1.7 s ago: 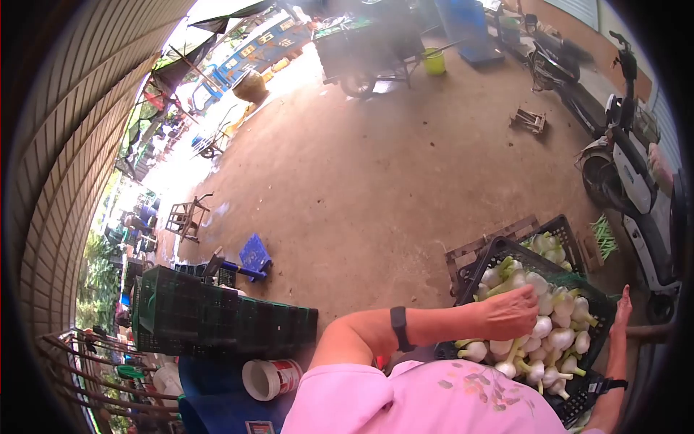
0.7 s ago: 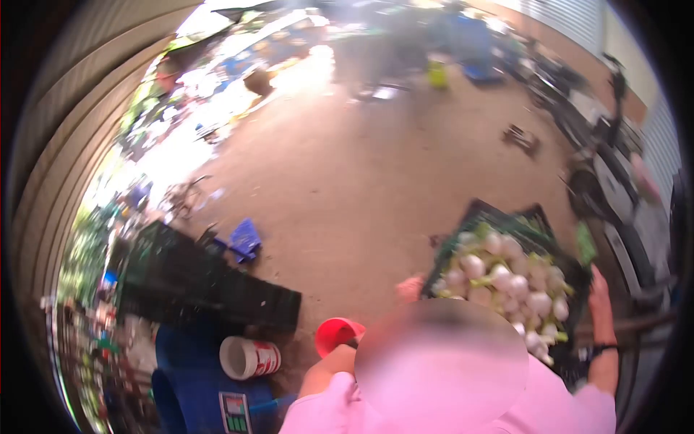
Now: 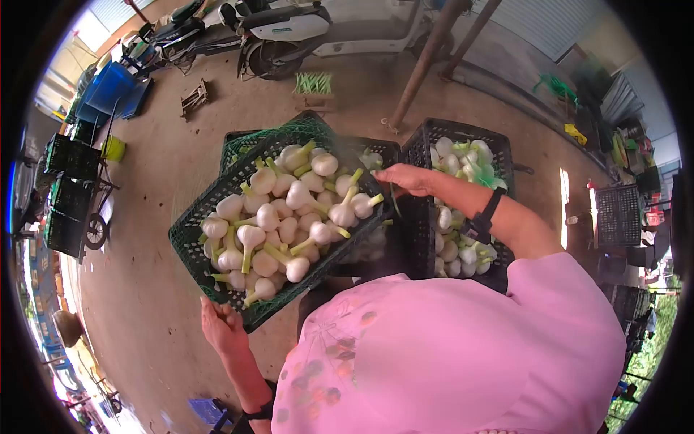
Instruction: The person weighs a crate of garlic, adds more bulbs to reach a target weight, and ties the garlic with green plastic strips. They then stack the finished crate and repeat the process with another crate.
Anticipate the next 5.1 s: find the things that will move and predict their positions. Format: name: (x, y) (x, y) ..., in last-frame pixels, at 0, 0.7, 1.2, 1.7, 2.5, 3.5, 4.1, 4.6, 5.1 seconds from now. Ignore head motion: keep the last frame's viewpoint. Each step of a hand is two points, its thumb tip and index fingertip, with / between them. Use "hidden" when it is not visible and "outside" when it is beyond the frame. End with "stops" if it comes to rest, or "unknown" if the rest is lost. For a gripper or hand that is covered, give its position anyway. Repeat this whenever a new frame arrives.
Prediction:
green mesh net bag: (282, 217) (305, 216) (301, 200) (308, 199) (285, 211) (279, 169) (289, 183) (273, 197) (269, 198)
green plastic tie strip: (395, 201) (423, 235) (351, 97) (400, 175) (319, 145) (303, 171) (290, 136) (330, 157) (272, 158)
left hand: (205, 297)/(218, 308) (325, 293)/(317, 263) (287, 212)/(279, 201) (294, 197)/(294, 191) (317, 239)/(304, 215) (300, 173)/(303, 169) (252, 192)/(250, 151) (334, 199)/(338, 186) (249, 207)/(249, 201)
right hand: (375, 170)/(376, 183) (393, 171)/(392, 178) (343, 129)/(346, 129) (377, 156)/(379, 159) (315, 200)/(314, 192) (329, 208)/(319, 189) (288, 184)/(292, 179) (276, 196)/(270, 183) (281, 205)/(265, 179)

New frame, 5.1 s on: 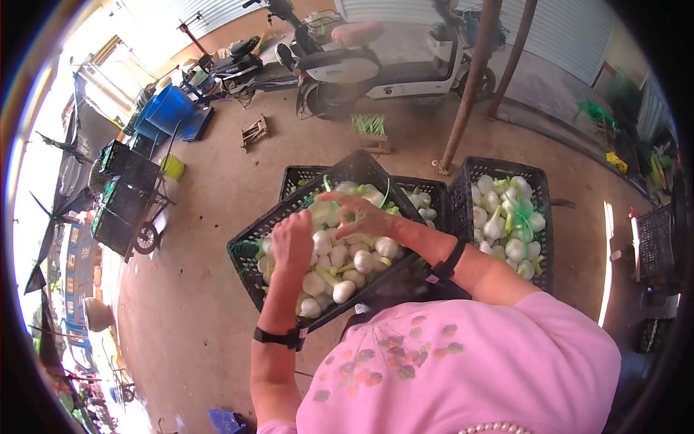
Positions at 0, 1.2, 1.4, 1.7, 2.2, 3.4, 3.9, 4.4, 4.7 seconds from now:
green mesh net bag: (323, 222) (313, 218) (312, 218) (308, 231) (309, 229) (294, 252) (299, 268) (292, 279) (278, 285)
green plastic tie strip: (327, 187) (346, 191) (335, 196) (342, 198) hidden (326, 220) (325, 230) (311, 227) (304, 226)
left hand: (305, 229)/(304, 223) (281, 238)/(284, 237) (309, 223)/(311, 222) (304, 267)/(280, 236) (295, 259)/(293, 245) (294, 260)/(293, 261) (289, 306)/(282, 277) (314, 261)/(277, 234) (302, 251)/(286, 227)
right hand: (333, 228)/(320, 204) (306, 220)/(306, 211) (295, 240)/(286, 223) (305, 231)/(310, 236) (296, 229)/(304, 237) (297, 277)/(281, 250) (293, 278)/(293, 276) (292, 275)/(290, 269) (280, 278)/(272, 268)

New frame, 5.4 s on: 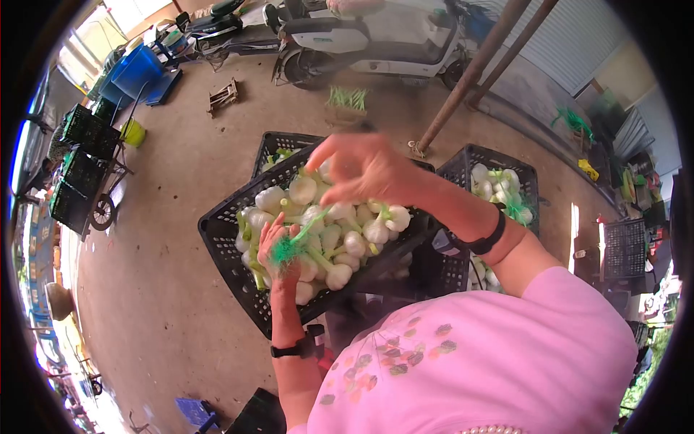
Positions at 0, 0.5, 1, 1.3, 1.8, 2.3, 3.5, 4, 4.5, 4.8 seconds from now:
green mesh net bag: (285, 251) (278, 245) (272, 264) (292, 239) (289, 255) (290, 244) (310, 219) (314, 232) (292, 201) (296, 197)
green plastic tie strip: (311, 222) (291, 215) (270, 208) (256, 203) (391, 119) (293, 216) (259, 281) (242, 202) (268, 201) (271, 202)
left hand: (298, 227)/(294, 233) (295, 233)/(293, 230) (292, 229)/(271, 207) (297, 232)/(300, 223) (294, 222)/(288, 204) (289, 225)/(284, 210) (299, 222)/(293, 216) (302, 227)/(293, 218) (285, 210)/(283, 210) (284, 215)/(280, 214)
right hand: (343, 190)/(324, 163) (283, 252)/(272, 225) (264, 261)/(263, 261) (266, 207)/(263, 199) (407, 115)/(405, 109) (300, 212)/(293, 201) (315, 283)/(302, 277) (238, 194)/(250, 195) (319, 313)/(319, 310) (241, 292)/(249, 292)

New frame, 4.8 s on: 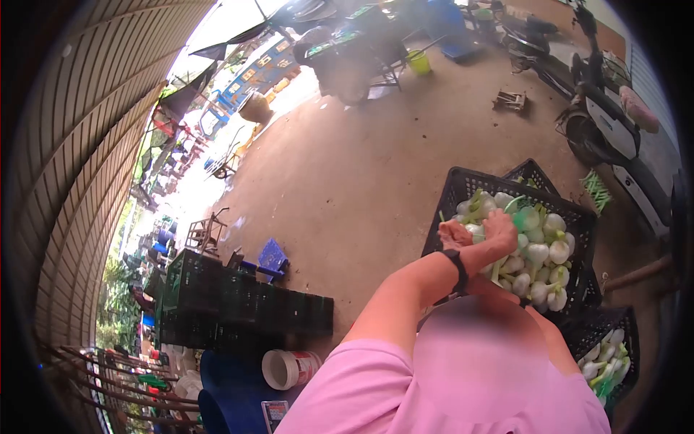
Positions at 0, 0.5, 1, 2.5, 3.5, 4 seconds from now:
green mesh net bag: (520, 219) (517, 237) (522, 245) (521, 252) (499, 236) (502, 242)
green plastic tie strip: (507, 204) (462, 237) (461, 241) (479, 237) (507, 189) (511, 192)
left hand: (504, 221)/(502, 218) (513, 226)/(511, 222) (509, 236)/(511, 225) (512, 244)/(518, 234) (494, 238)/(502, 223) (497, 215)/(503, 235)
right hand: (440, 230)/(443, 236) (461, 300)/(455, 280) (515, 199)/(513, 196) (478, 240)/(478, 226) (504, 197)/(506, 202) (510, 204)/(512, 209)

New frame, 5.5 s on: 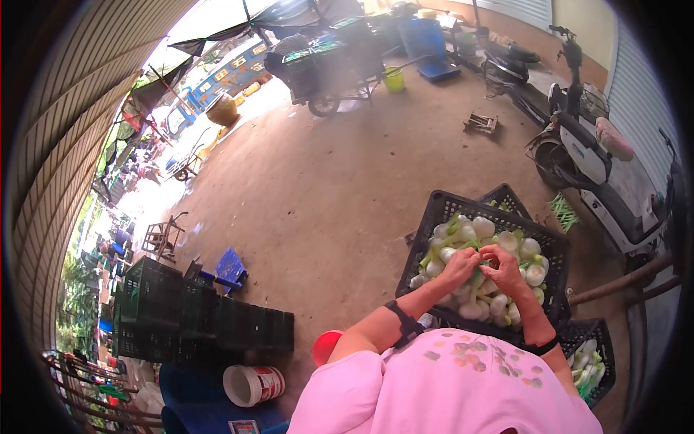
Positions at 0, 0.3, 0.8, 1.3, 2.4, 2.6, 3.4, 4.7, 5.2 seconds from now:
left hand: (481, 253)/(477, 262) (479, 258)/(478, 264) (477, 264)/(478, 260) (479, 262)/(475, 258) (472, 267)/(470, 273) (484, 258)/(486, 263) (490, 258)/(491, 255) (475, 262)/(474, 240) (475, 258)/(476, 244)
right hand: (483, 261)/(483, 257) (486, 262)/(485, 255) (483, 264)/(485, 258) (491, 258)/(488, 247) (490, 264)/(491, 260) (491, 260)/(490, 256) (502, 263)/(500, 262) (484, 266)/(486, 266) (485, 256)/(482, 260)

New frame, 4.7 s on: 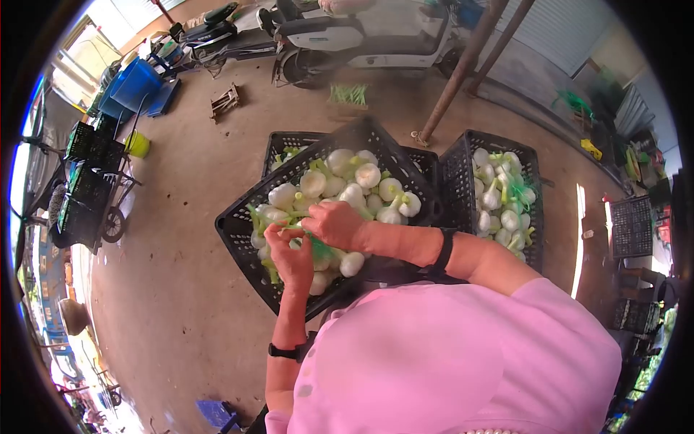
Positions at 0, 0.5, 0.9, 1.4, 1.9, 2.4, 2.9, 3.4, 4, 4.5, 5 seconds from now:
green plastic tie strip: (295, 228) (292, 225) (298, 231) (294, 223) (293, 221) (322, 222) stops
left hand: (305, 235)/(282, 224) (298, 238)/(284, 231) (309, 240)/(305, 241) (308, 248)/(305, 243) (310, 251)/(307, 249) (300, 262)/(293, 258) (276, 265)/(269, 263) (274, 267)/(269, 265) (275, 268)/(272, 266) (240, 273)/(240, 273) (258, 264)/(260, 269)
right hand: (314, 231)/(315, 228) (305, 222)/(307, 227) (307, 233)/(309, 235) (309, 245)/(308, 243) (309, 247)/(308, 245) (362, 186)/(358, 179) (484, 203)/(487, 202) (485, 196)/(490, 182) (498, 174)/(514, 163) (482, 205)/(483, 196) (382, 146)/(392, 155)

